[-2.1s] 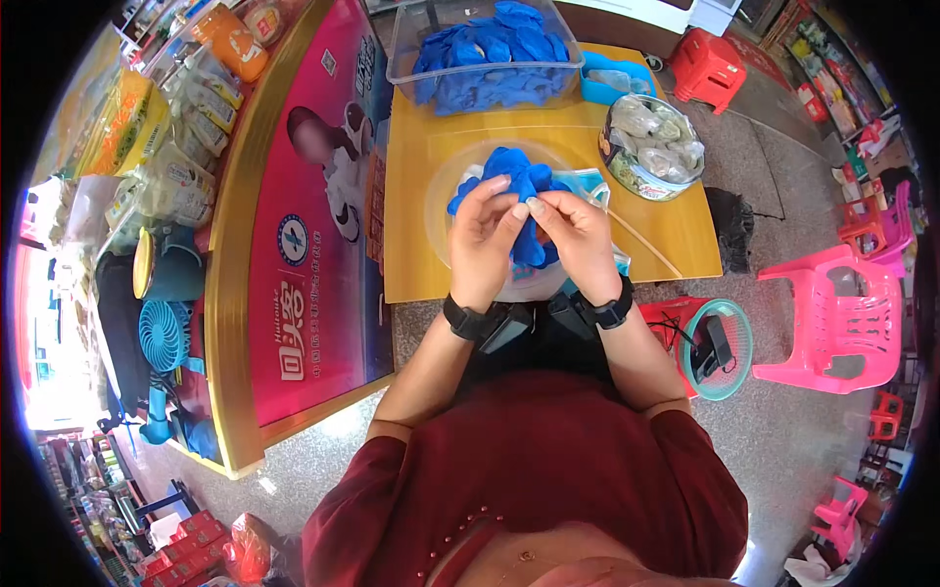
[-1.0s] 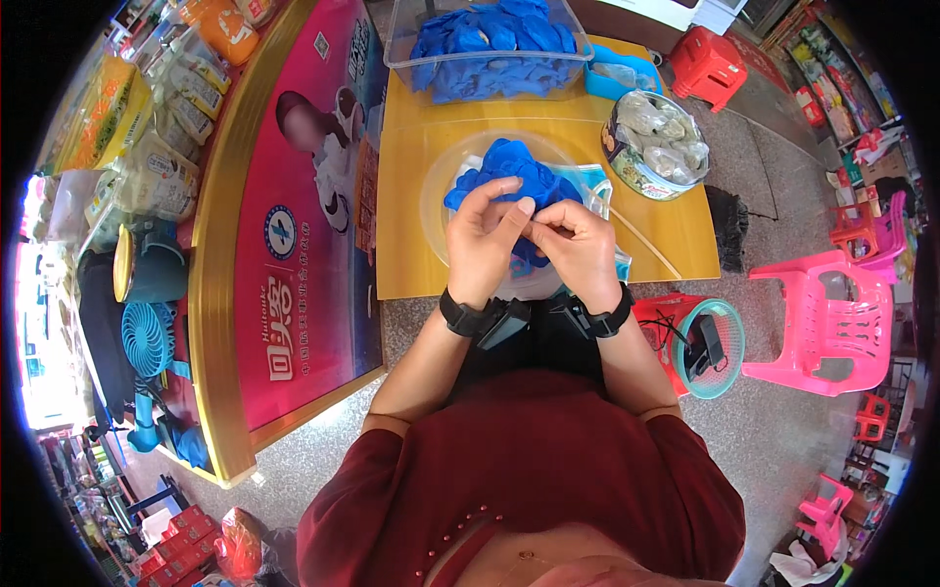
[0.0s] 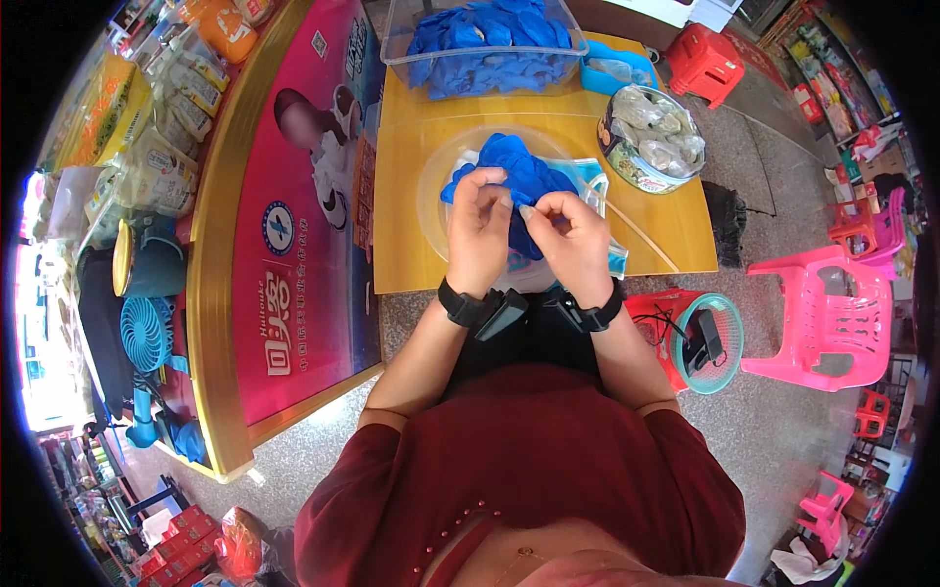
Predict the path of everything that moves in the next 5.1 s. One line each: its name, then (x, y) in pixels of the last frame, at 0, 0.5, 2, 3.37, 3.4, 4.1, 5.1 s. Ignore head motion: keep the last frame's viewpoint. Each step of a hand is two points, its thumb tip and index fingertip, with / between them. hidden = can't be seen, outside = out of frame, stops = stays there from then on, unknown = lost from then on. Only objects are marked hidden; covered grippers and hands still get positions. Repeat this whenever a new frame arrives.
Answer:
left hand: (510, 201)/(501, 174) (528, 204)/(513, 166) (502, 200)/(482, 155) (507, 202)/(503, 165) (503, 200)/(500, 165) (508, 211)/(503, 171) (518, 209)/(507, 157)
right hand: (526, 213)/(535, 215) (529, 211)/(534, 206) (531, 209)/(531, 199) (523, 214)/(519, 211) (519, 218)/(517, 215) (540, 186)/(536, 190) (541, 204)/(538, 198)

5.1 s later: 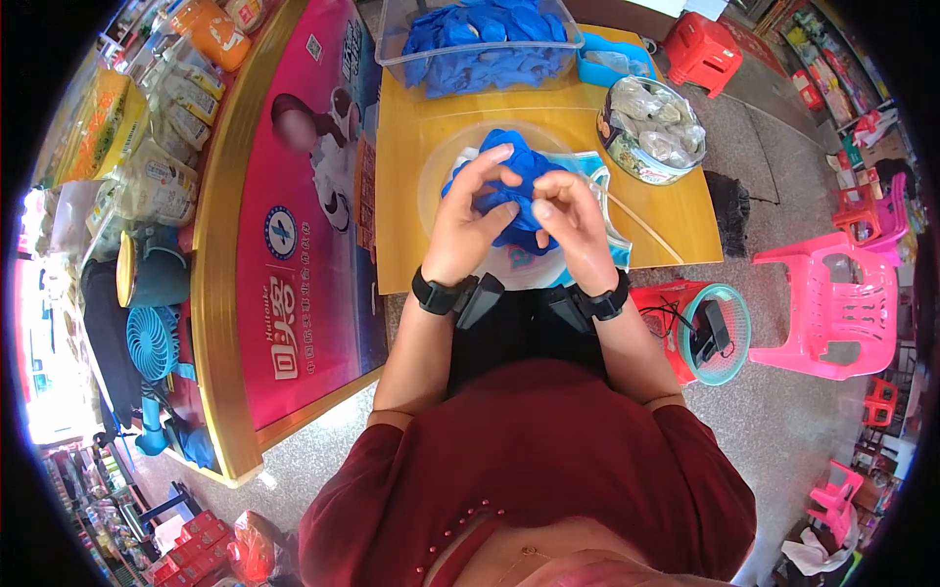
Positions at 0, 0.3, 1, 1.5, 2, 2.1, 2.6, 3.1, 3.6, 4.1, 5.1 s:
blue fabric petal piece: (514, 203) (509, 213) (493, 187) (516, 193) (528, 197) (518, 193) (501, 191) (506, 198) (516, 210) (499, 205) (520, 226)
thin wooden stick: (636, 219) (636, 219) (632, 192) (579, 225) (571, 232) (568, 231) (555, 232) (554, 239) (546, 248) (554, 237) (565, 234)
left hand: (520, 205)/(506, 153) (508, 187)/(506, 175) (465, 165)/(490, 154) (490, 172)/(510, 161) (521, 195)/(536, 201) (520, 192)/(531, 197) (496, 176)/(503, 195) (486, 172)/(500, 185) (502, 185)/(512, 192) (484, 177)/(490, 171) (527, 195)/(535, 201)
right hand: (542, 199)/(539, 194) (523, 215)/(527, 207) (643, 210)/(647, 206) (584, 233)/(587, 225) (554, 228)/(554, 227) (557, 228)/(557, 226) (549, 230)/(547, 226) (544, 235)/(543, 230) (545, 235)/(537, 238) (541, 235)/(542, 228) (551, 229)/(548, 221)

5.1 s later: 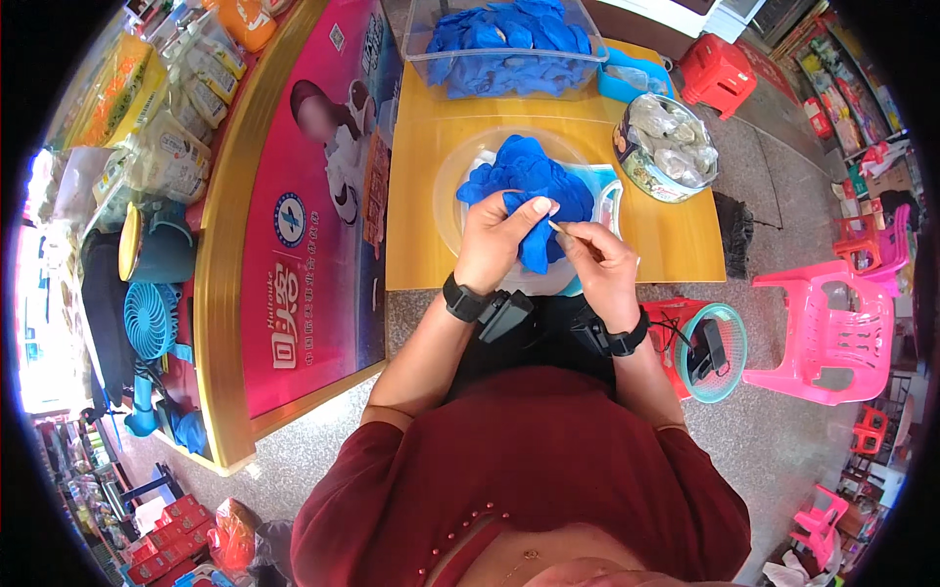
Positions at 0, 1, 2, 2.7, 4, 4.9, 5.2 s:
blue fabric petal piece: (535, 232) (542, 205) (540, 205) (517, 212) (524, 210) (538, 215) (537, 222)
thin wooden stick: (579, 244) (580, 241) (578, 245) (567, 250) (565, 259) (575, 241) (574, 243)
left hand: (544, 202)/(551, 209) (540, 207)/(534, 222) (554, 209)/(551, 218) (500, 178)/(524, 184) (526, 194)/(539, 186) (539, 191)/(533, 215) (536, 191)/(532, 222)
right hand: (564, 238)/(561, 229) (573, 230)/(567, 226) (570, 231)/(563, 233) (559, 235)/(551, 238) (554, 242)/(542, 252) (564, 230)/(562, 225) (562, 232)/(559, 228)

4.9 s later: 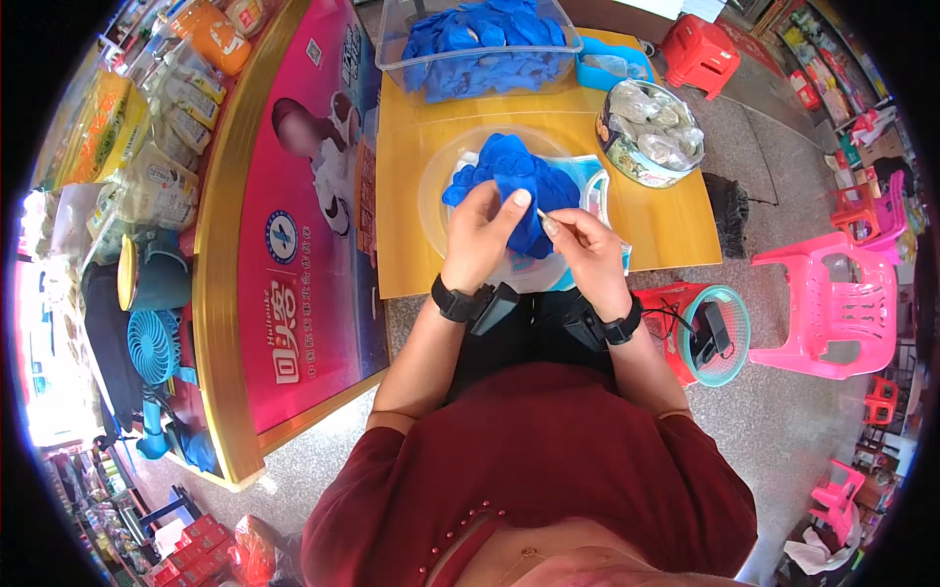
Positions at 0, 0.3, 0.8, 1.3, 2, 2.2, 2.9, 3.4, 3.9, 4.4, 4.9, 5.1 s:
blue fabric petal piece: (521, 213) (521, 219) (505, 211) (506, 219) (504, 225) (517, 213) (503, 208) (506, 222) (504, 213) (494, 209) (514, 222) (522, 217)
thin wooden stick: (562, 235) (561, 237) (550, 253) (546, 249) (557, 250) (570, 232) (555, 239) (555, 252) (553, 240) (633, 207) (634, 215) (634, 215)
left hand: (520, 188)/(517, 213) (517, 189)/(516, 220) (500, 181)/(518, 188) (493, 186)/(493, 176) (508, 191)/(519, 192) (504, 185)/(512, 172) (479, 174)/(490, 194) (520, 199)/(507, 212) (514, 191)/(505, 204) (480, 175)/(497, 188) (500, 185)/(514, 189) (499, 191)/(485, 176)
right hand: (550, 225)/(548, 220) (548, 227)/(545, 223) (543, 230)/(532, 242) (538, 236)/(529, 237) (554, 250)/(553, 250) (563, 230)/(557, 230) (550, 226)/(542, 237) (538, 247)/(537, 247) (549, 225)/(538, 237) (637, 195)/(639, 182) (524, 215)/(522, 224) (535, 210)/(537, 216)

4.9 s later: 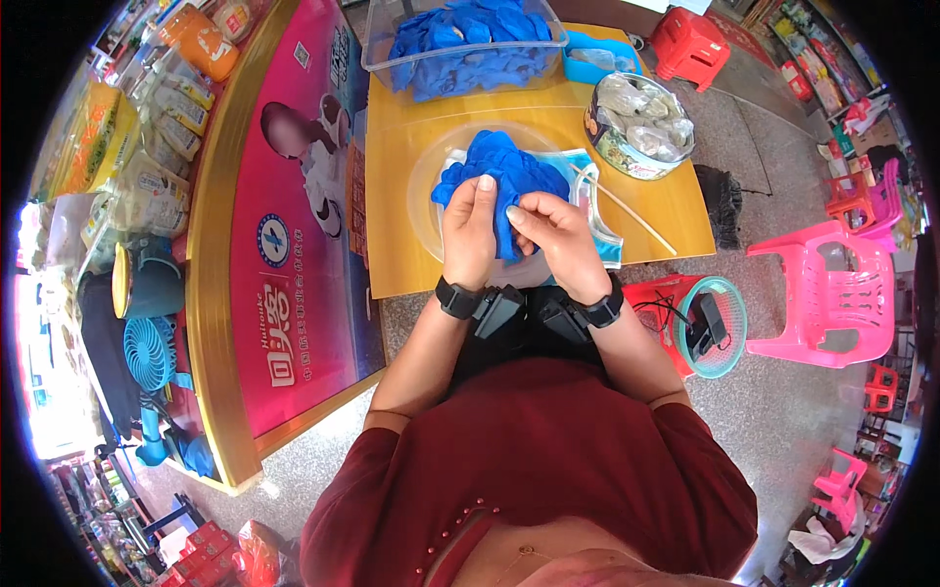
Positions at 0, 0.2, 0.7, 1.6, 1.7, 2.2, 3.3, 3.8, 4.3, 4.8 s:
blue fabric petal piece: (504, 217) (512, 212) (517, 222) (480, 188) (474, 185) (468, 181) (474, 191) (479, 195) hidden hidden
small clear plastic bag of pale bits: hidden hidden hidden (627, 102) (627, 102) (640, 92) (640, 112) (614, 100) (501, 210) (516, 210)
left hand: (489, 181)/(503, 184) (488, 186)/(473, 172) (502, 200)/(496, 197) (464, 179)/(469, 168) (454, 177)/(460, 166) (452, 182)/(453, 169) (454, 179)/(460, 171) (464, 178)/(465, 170) (482, 184)/(478, 179) (490, 190)/(496, 179)
right hand: (514, 210)/(512, 219) (525, 204)/(526, 211) (522, 206)/(524, 206) (636, 107)/(635, 107) (645, 103)/(642, 105) (662, 84)/(652, 90) (654, 120)/(650, 109) (619, 110)/(617, 99) (493, 199)/(493, 196) (508, 199)/(511, 198)

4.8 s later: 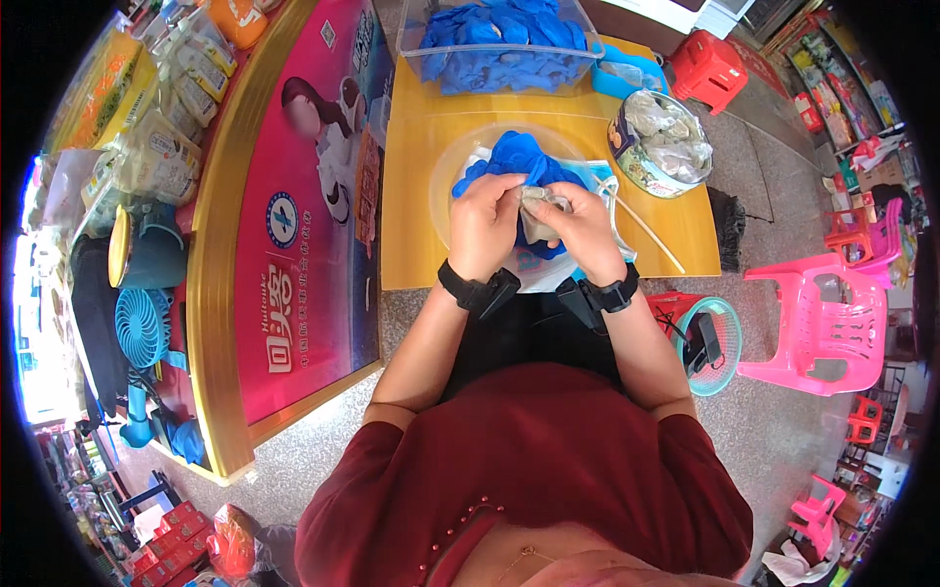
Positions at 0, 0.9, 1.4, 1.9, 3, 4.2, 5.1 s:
small clear plastic bag of pale bits: (538, 214) (539, 218) (545, 221) (539, 221) (542, 224) (543, 211) (552, 190)
left hand: (515, 191)/(523, 181) (513, 186)/(510, 174) (527, 194)/(531, 185) (523, 190)/(524, 183) (531, 197)/(532, 192) (525, 193)/(524, 185) (535, 195)/(539, 178)
right hand: (532, 202)/(533, 202) (536, 206)/(535, 182) (546, 199)/(546, 190) (544, 200)/(537, 195) (548, 204)/(550, 197) (550, 218)/(550, 184) (554, 210)/(551, 196)

